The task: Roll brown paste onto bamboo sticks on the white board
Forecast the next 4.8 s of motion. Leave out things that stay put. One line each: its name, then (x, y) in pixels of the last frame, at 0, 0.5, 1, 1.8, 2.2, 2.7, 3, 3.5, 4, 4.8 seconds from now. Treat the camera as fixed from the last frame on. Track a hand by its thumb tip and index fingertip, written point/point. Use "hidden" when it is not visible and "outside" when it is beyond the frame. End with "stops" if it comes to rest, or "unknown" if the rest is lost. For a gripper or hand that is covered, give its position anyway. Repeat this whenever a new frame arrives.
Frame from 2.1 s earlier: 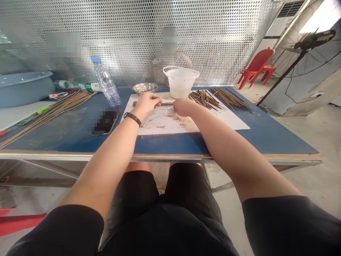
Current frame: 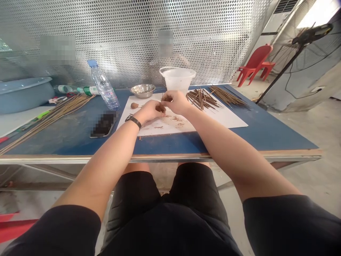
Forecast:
brown paste lump: (160, 109) (160, 109) (160, 107) (155, 103) (154, 102) (154, 104) (160, 108) (159, 108) (151, 105) hidden
left hand: (165, 115)/(165, 114) (165, 118)/(165, 114) (165, 114)/(164, 113) (161, 107)/(160, 106) (159, 107)/(159, 105) (158, 108)/(158, 108) (163, 114)/(164, 113) (161, 113)/(163, 108) (157, 111)/(155, 111) (145, 102)/(150, 100)
right hand: (163, 103)/(164, 104) (164, 109)/(166, 108) (164, 100)/(166, 101) (167, 95)/(168, 98) (176, 87)/(176, 92) (177, 91)/(178, 92) (174, 98)/(177, 93) (172, 111)/(171, 113) (174, 106)/(178, 108) (152, 104)/(155, 103)

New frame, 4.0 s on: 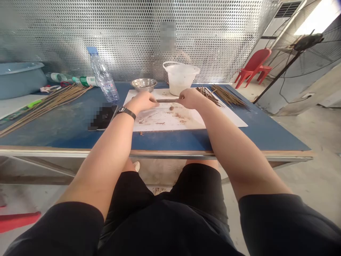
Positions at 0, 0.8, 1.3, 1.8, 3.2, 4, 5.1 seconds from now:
left hand: (158, 108)/(157, 107) (146, 97)/(151, 96) (150, 98)/(152, 94) (154, 100)/(154, 99) (156, 100)/(154, 97) (157, 103)/(155, 103) (159, 104)/(158, 104)
right hand: (175, 103)/(180, 105) (153, 100)/(155, 99) (162, 117)/(168, 109) (165, 117)/(169, 109) (159, 102)/(165, 94) (175, 138)/(176, 120) (169, 136)/(171, 120)

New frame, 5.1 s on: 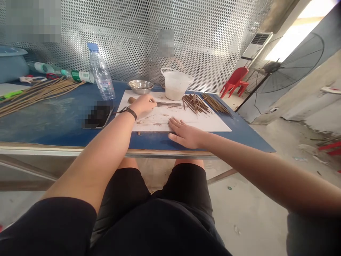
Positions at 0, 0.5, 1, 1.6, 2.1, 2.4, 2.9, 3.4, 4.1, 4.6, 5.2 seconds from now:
paste-coated bamboo stick: hidden hidden hidden hidden hidden hidden hidden hidden (176, 122) (186, 116) (182, 109)
left hand: (156, 106)/(155, 107) (156, 105)/(155, 103) (156, 107)/(156, 105) (155, 107)/(155, 106) (156, 108)/(155, 107) (156, 108)/(154, 109) (155, 108)/(153, 109) (154, 108)/(153, 110) (156, 109)/(154, 110) (163, 114)/(161, 116) (160, 107)/(159, 108)
right hand: (167, 137)/(167, 122) (158, 118)/(164, 110) (164, 139)/(167, 123) (158, 126)/(164, 115) (161, 127)/(167, 117) (155, 112)/(162, 106) (169, 145)/(173, 125) (158, 114)/(164, 107) (189, 120)/(187, 121) (201, 116)/(199, 118) (199, 112)/(198, 115)

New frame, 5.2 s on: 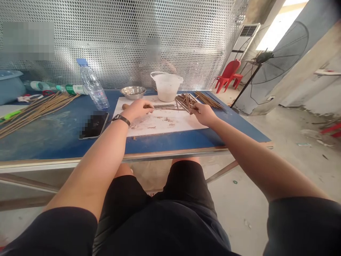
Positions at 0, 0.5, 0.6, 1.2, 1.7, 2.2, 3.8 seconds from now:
brown paste lump: hidden hidden hidden hidden (148, 110) hidden (139, 97)
paste-coated bamboo stick: (175, 110) (173, 110) (173, 110) (157, 107) (156, 115) (158, 117) hidden
right hand: (192, 110)/(191, 113) (189, 110)/(190, 113) (189, 111)/(189, 113) (160, 108)/(165, 110) (156, 117)/(160, 118) (159, 119)/(161, 118) (145, 110)/(151, 107)

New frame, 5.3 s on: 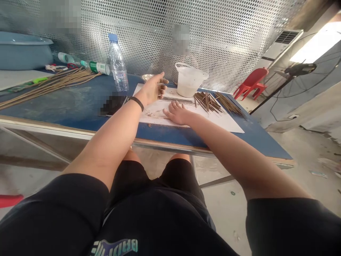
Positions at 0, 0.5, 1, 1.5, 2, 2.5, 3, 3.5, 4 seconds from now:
left hand: (164, 68)/(164, 82) (164, 69)/(165, 82) (165, 70)/(165, 82) (169, 75)/(166, 84) (170, 79)/(167, 86) (172, 81)/(168, 89) (169, 83)/(166, 89) (165, 78)/(161, 84) (166, 77)/(162, 85)
right hand: (160, 111)/(168, 106) (166, 129)/(172, 116) (165, 129)/(171, 116) (166, 116)/(169, 111) (167, 119)/(174, 110) (177, 117)/(184, 103) (195, 117)/(193, 119) (150, 111)/(157, 104) (152, 121)/(161, 111)

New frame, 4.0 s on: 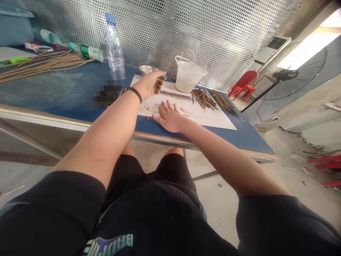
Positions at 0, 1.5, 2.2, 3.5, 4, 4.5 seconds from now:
left hand: (166, 70)/(162, 78) (167, 76)/(163, 81) (168, 78)/(164, 83) (169, 79)/(165, 85) stops
right hand: (151, 115)/(159, 105) (159, 123)/(168, 109) (158, 121)/(165, 110) (153, 108)/(159, 102) (161, 122)/(165, 114) (157, 111)/(165, 104)

